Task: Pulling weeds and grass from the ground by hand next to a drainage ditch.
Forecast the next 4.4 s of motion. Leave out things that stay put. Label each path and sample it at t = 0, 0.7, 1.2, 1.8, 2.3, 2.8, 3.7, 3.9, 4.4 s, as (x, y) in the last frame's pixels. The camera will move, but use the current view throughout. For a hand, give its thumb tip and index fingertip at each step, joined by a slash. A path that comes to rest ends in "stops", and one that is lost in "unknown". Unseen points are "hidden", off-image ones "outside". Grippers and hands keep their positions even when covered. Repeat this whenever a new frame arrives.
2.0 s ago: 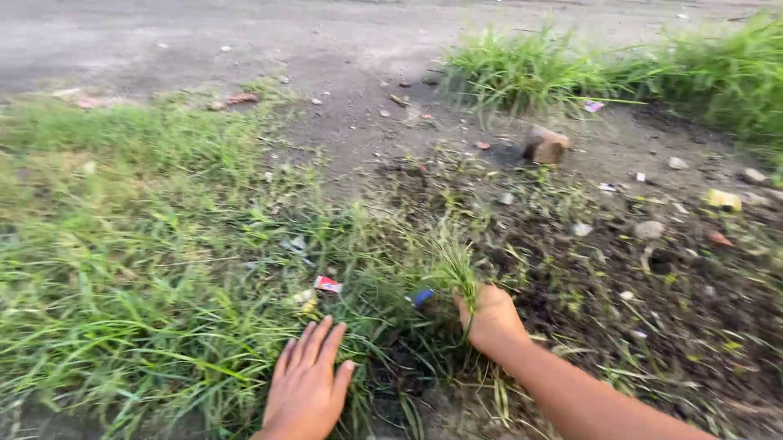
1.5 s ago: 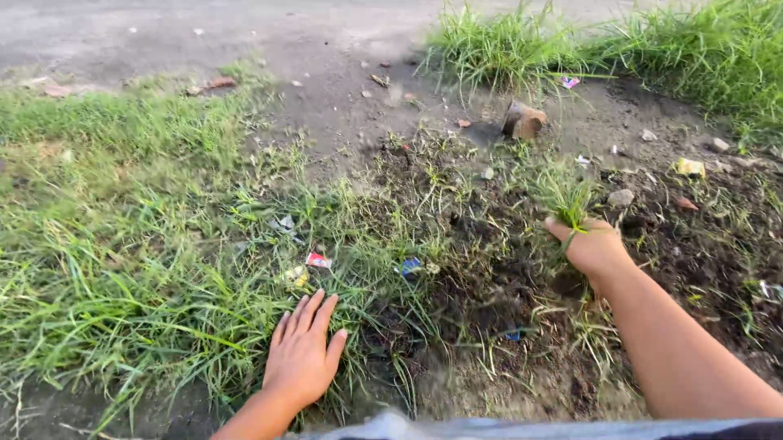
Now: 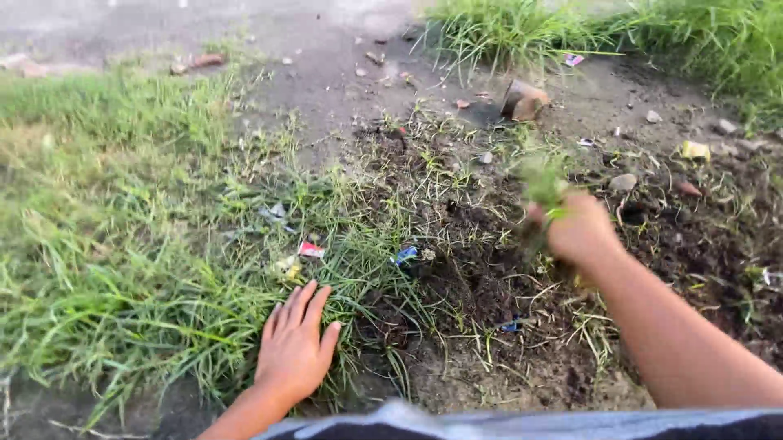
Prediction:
bunch of grass and weeds: (544, 198) (474, 243) (377, 262) (424, 221) (483, 186) (389, 235) (384, 256) (421, 226) (470, 207)
left hand: (337, 324)/(323, 284) (333, 325)/(319, 288) (335, 326)/(321, 287) (337, 324)/(323, 287) (335, 323)/(318, 287) (337, 324)/(322, 287) (339, 325)/(324, 285) (339, 321)/(325, 283) (359, 309)/(345, 275)
right hand: (538, 211)/(536, 202) (467, 260)/(474, 270) (388, 287)/(396, 263) (420, 243)/(422, 245) (470, 199)/(477, 196) (414, 242)/(403, 230) (417, 277)/(415, 269) (424, 242)/(429, 247) (452, 221)/(458, 224)

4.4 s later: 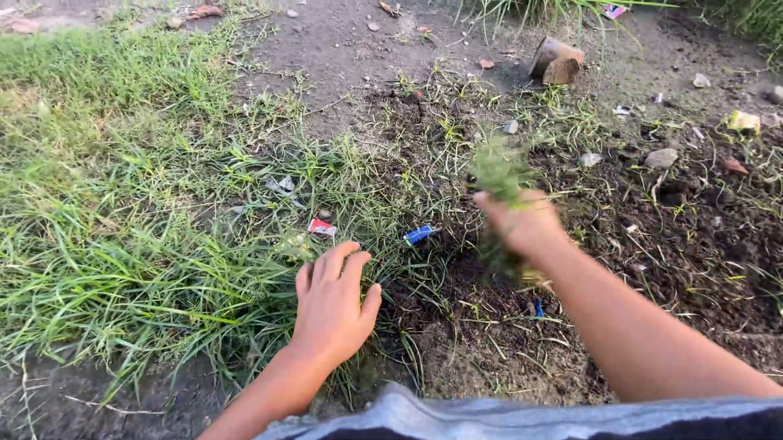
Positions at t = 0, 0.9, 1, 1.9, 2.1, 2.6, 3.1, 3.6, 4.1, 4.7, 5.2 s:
bunch of grass and weeds: (502, 189) (374, 246) (381, 243) (379, 220) (367, 223) (304, 191) (304, 205) (317, 199) (324, 192) (302, 194) (312, 188)
left hand: (376, 290)/(364, 254) (352, 321)/(343, 289) (347, 319)/(335, 286) (338, 324)/(319, 293) stops
right hand: (481, 203)/(486, 206) (397, 247)/(399, 247) (406, 251)/(405, 247) (411, 219)/(410, 215) (404, 242)/(377, 214) (329, 183)/(310, 175) (335, 197)/(327, 197) (333, 191)/(329, 183) (351, 177)/(352, 178) (327, 179)/(308, 172) (330, 169)/(330, 167)

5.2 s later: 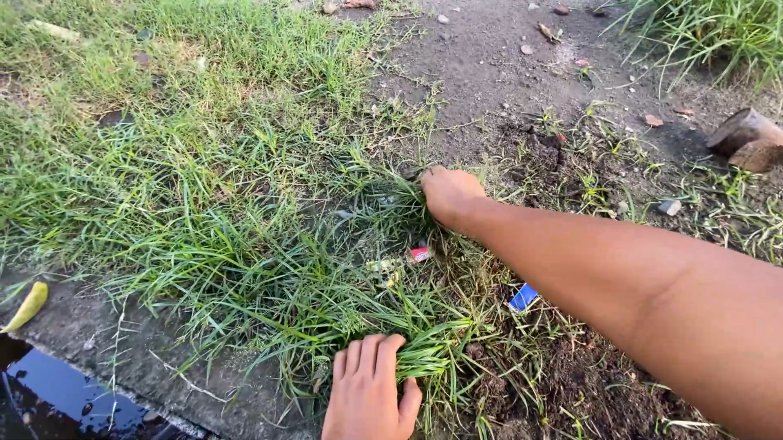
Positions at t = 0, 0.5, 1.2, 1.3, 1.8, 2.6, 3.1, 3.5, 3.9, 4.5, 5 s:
bunch of grass and weeds: (409, 205) (381, 201) (397, 174) (395, 174) (403, 215) (437, 199) (652, 227) (429, 259) (426, 243) (717, 249) (460, 280)
right hand: (433, 190)/(432, 186) (413, 192)/(401, 179) (427, 166)/(430, 169) (423, 167)/(426, 170) (438, 210)/(430, 195) (474, 203)/(475, 200) (621, 252)/(633, 226) (464, 254)/(443, 230) (461, 243)/(462, 244) (725, 284)/(720, 276) (487, 261)/(462, 246)

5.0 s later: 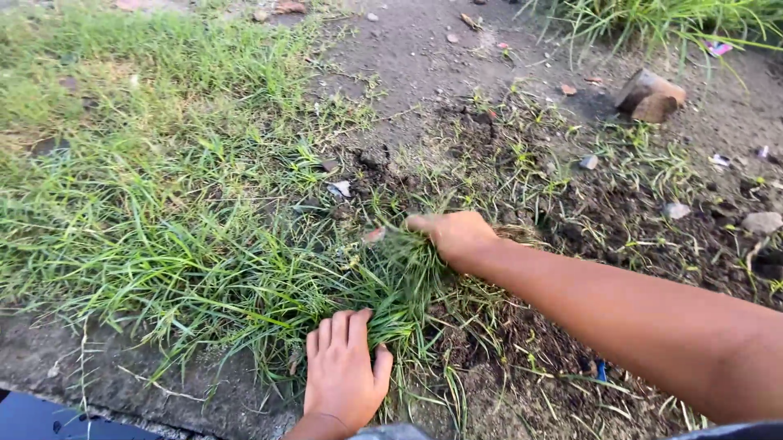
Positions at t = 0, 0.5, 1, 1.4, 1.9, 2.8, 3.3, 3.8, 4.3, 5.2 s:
bunch of grass and weeds: (416, 254) (417, 230) (557, 276) hidden hidden hidden hidden hidden hidden hidden
left hand: (381, 346)/(363, 311) (382, 350)/(365, 309) (376, 344)/(362, 306) (378, 343)/(364, 305) (383, 346)/(366, 306) (385, 345)/(367, 308) (388, 344)/(370, 306) (388, 344)/(368, 305) (379, 346)/(368, 309) (433, 318)/(427, 286)
right hand: (437, 233)/(414, 223) (447, 221)/(448, 219) (601, 277)/(581, 273) (690, 276)/(687, 264) (648, 236)/(681, 234) (720, 256)/(738, 277) (657, 296)/(663, 277) (774, 397)/(771, 415) (654, 373)/(665, 393) (436, 313)/(429, 287)

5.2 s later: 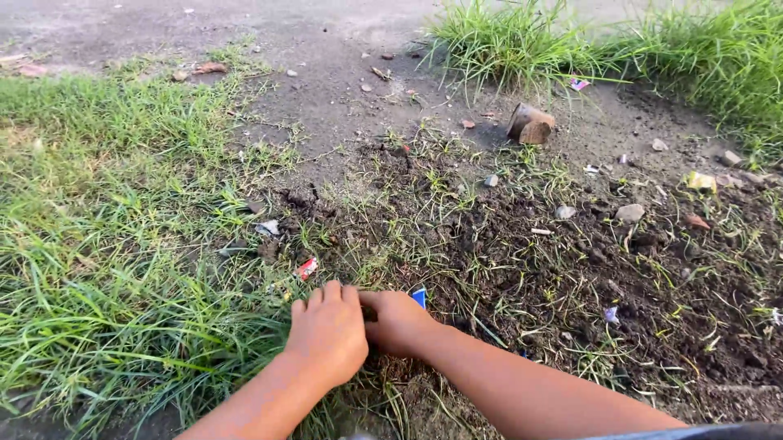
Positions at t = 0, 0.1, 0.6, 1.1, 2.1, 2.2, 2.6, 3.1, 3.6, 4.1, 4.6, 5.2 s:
bunch of long green grass blades: hidden hidden (360, 339) (369, 341) (508, 326) (512, 329) (500, 351) (492, 368) (436, 355) (531, 309) (505, 343) (485, 361)
left hand: (353, 330)/(346, 302) (349, 332)/(339, 308) (340, 334)/(338, 336) (362, 347)/(356, 347) (361, 360)/(357, 328) (343, 356)/(340, 328) (335, 375)/(330, 372) (341, 344)/(329, 358) (375, 326)/(363, 339) (341, 325)/(333, 303) (312, 354)/(304, 362) (298, 341)/(286, 365)
right hand: (359, 327)/(352, 305) (359, 325)/(352, 302) (367, 315)/(368, 337) (357, 310)/(342, 331) (507, 274)/(509, 287) (505, 287)/(512, 301) (486, 308)/(490, 317) (471, 323)/(478, 333) (413, 302)/(406, 315) (510, 280)/(509, 282) (479, 314)/(479, 313) (455, 328)/(454, 324)

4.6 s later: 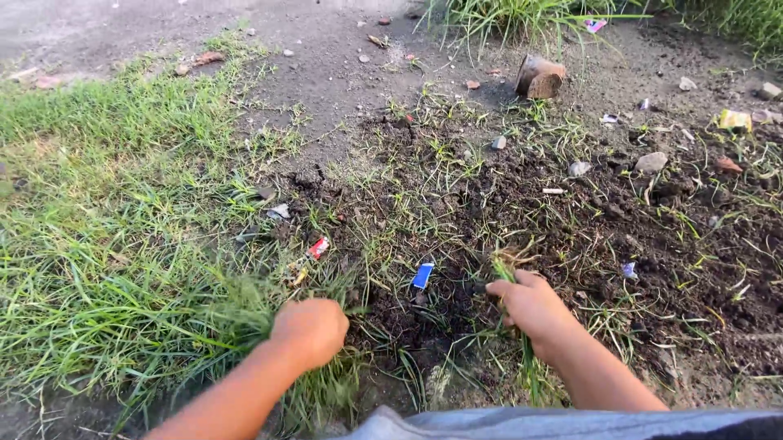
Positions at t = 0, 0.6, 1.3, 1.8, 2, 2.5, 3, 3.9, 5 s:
bunch of long green grass blades: (519, 312) (498, 330) (466, 265) (547, 282) (545, 263) (517, 282) (476, 276) (492, 333) (486, 334)
left hand: (330, 327)/(324, 335) (317, 316)/(307, 338) (445, 311)/(429, 291) (388, 252)/(375, 237) (371, 257)/(357, 250) (361, 273)/(349, 284) (401, 309)/(390, 302) (307, 374)/(296, 381) (319, 366)/(295, 373)
right hand: (492, 284)/(492, 284) (467, 298)/(467, 295) (462, 242)/(457, 249) (529, 233)/(531, 246) (542, 228)/(545, 250) (521, 225)/(513, 240) (473, 221)/(467, 232) (477, 283)/(481, 290) (468, 285)/(472, 294)

